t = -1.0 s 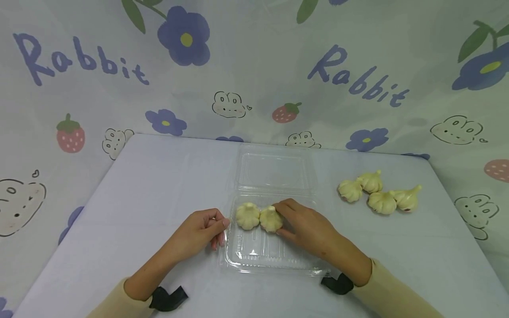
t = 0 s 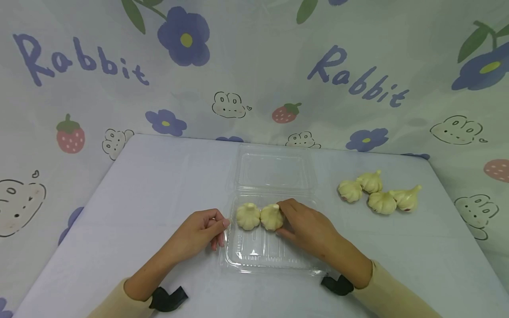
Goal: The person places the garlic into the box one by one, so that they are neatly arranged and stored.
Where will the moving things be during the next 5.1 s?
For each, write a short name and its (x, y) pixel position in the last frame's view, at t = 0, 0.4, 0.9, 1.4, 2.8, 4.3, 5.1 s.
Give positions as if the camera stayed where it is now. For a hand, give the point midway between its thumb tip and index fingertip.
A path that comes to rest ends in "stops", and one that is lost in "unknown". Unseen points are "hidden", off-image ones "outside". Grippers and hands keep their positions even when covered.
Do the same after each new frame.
right hand: (273, 222) (278, 219) (303, 204) (329, 186) (347, 184) (343, 190) (345, 192)

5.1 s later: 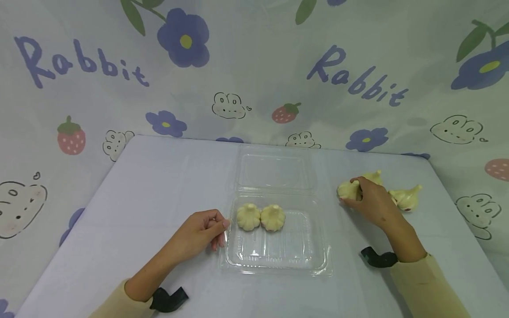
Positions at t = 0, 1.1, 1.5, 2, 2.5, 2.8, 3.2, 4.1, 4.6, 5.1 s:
white garlic bulb: (349, 192) (350, 192) (350, 192) (351, 190) (343, 191) (336, 194) (317, 205) (280, 224) (273, 228) (266, 235)
right hand: (345, 192) (347, 193) (348, 194) (348, 191) (339, 193) (331, 196) (312, 209) (275, 228) (267, 232) (260, 239)

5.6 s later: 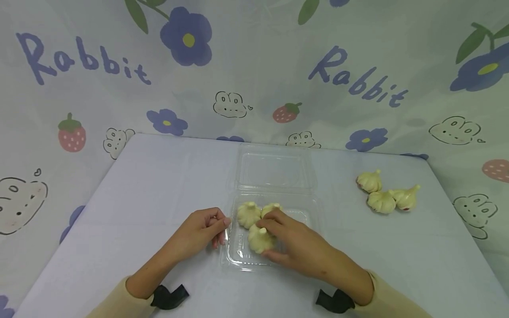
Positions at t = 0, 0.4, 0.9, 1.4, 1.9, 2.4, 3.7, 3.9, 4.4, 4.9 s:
white garlic bulb: (261, 238) (257, 241) (253, 242) (250, 244) stops
right hand: (255, 244) (250, 245) (246, 246) stops

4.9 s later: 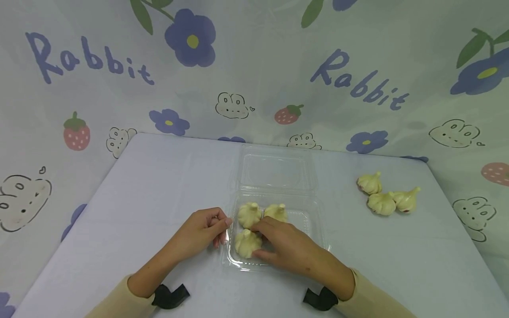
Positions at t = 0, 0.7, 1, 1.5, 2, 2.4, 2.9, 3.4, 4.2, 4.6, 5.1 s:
right hand: (246, 246) (258, 242) (278, 234) (323, 224) (361, 215) (380, 212) (384, 204) (383, 201) (372, 205) (371, 205) (374, 208)

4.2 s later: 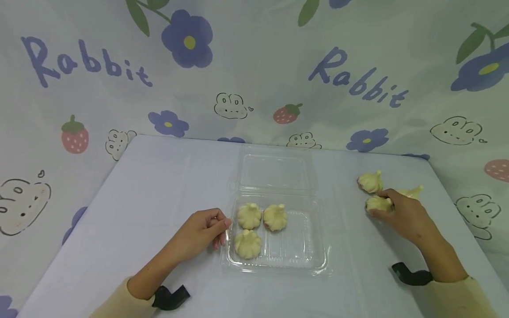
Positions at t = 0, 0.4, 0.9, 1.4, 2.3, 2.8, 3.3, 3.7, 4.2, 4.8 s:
white garlic bulb: (379, 206) (378, 206) (378, 207) (378, 207) (380, 207) (381, 211) (379, 212) (377, 214) (372, 217) (360, 222)
right hand: (373, 205) (372, 204) (375, 207) (377, 209) (379, 209) (379, 212) (376, 216) (374, 217) (369, 220) (356, 224)

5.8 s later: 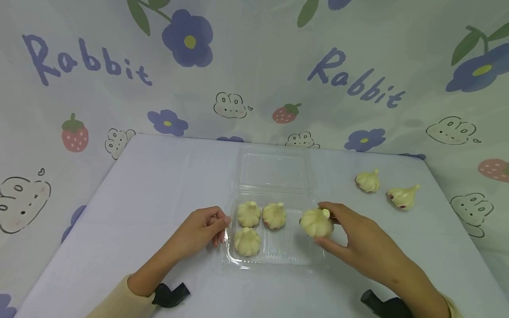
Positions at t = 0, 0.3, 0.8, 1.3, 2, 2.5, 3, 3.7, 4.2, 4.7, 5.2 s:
white garlic bulb: (317, 223) (306, 227) (296, 231) (286, 236) (279, 242) (277, 245) stops
right hand: (315, 226) (304, 232) (292, 236) (284, 239) (276, 246) (275, 246) (274, 247) (272, 249) (273, 248) (275, 248) (282, 245)

